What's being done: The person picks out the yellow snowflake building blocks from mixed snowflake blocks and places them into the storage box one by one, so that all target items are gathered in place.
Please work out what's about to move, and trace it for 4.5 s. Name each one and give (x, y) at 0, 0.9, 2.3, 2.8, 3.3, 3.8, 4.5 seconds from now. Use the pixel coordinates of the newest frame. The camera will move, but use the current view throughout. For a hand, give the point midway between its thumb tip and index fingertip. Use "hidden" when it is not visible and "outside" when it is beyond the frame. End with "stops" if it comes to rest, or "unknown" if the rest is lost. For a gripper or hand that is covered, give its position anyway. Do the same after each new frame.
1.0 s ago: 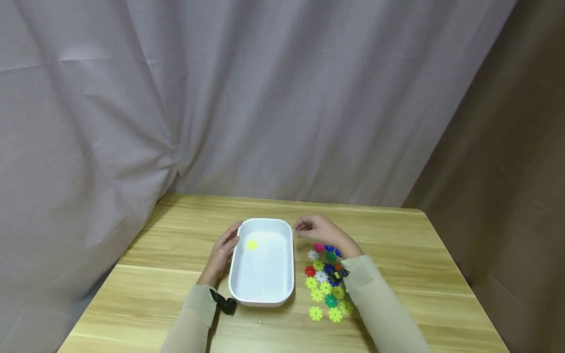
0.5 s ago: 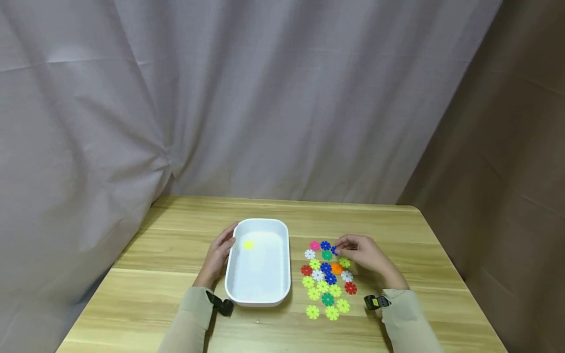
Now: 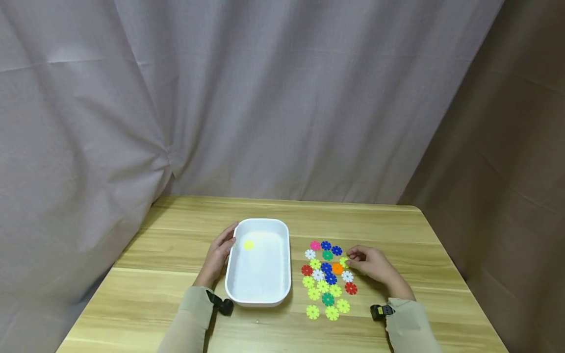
yellow snowflake block: (344, 263) (346, 262) (339, 253) (332, 244) (316, 236) (290, 235) (261, 242)
right hand: (355, 257) (355, 259) (350, 249) (342, 240) (326, 234) (301, 232) (271, 236)

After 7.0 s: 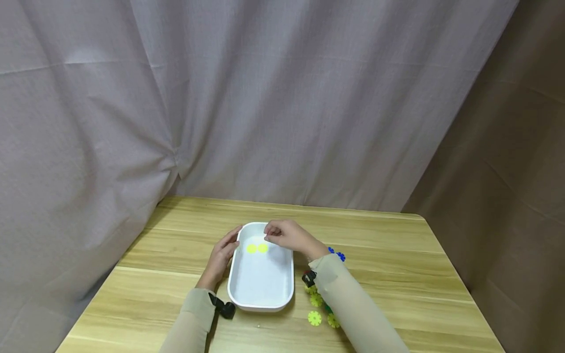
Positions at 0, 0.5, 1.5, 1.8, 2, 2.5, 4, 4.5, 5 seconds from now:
yellow snowflake block: hidden (318, 270) (318, 270) (317, 269) (317, 269) (318, 269) (316, 267) (311, 255) (285, 240)
right hand: (275, 235) (285, 236) (330, 261) (329, 267) (329, 268) (329, 268) (328, 265) (322, 253) (295, 237)

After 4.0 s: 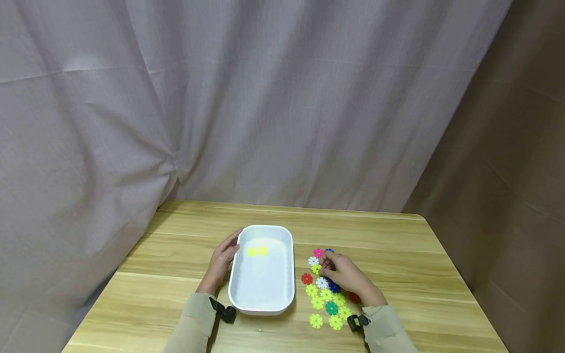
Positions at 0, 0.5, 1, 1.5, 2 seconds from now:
yellow snowflake block: (316, 269) (311, 257) (285, 242) (275, 244) (275, 250)
right hand: (329, 267) (322, 255) (295, 239) (282, 239) (282, 243)

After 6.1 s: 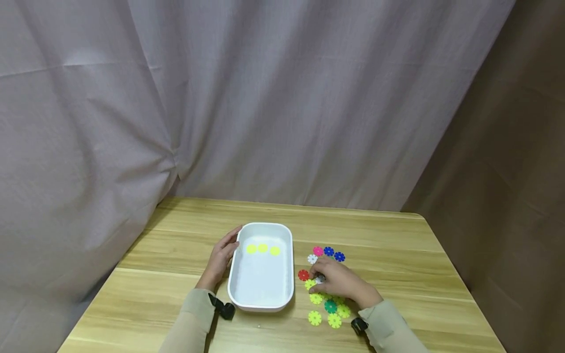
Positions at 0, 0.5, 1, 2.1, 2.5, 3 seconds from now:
yellow snowflake block: (310, 284) (309, 283) (308, 284) (310, 280) (309, 280) (293, 255)
right hand: (319, 284) (319, 283) (318, 283) (317, 281) (319, 276) (304, 251)

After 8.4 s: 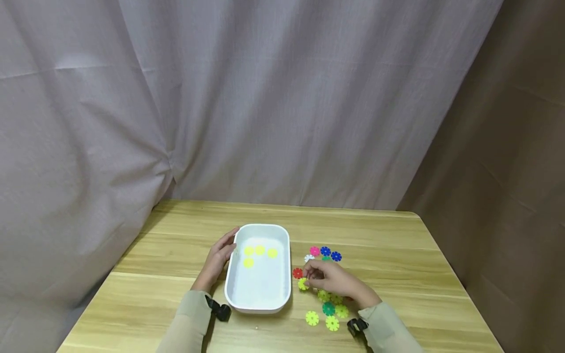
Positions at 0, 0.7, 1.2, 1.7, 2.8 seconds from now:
yellow snowflake block: (304, 284) (290, 259) (269, 255) (263, 259) (262, 262)
right hand: (313, 279) (299, 254) (279, 250) (272, 254) (269, 251)

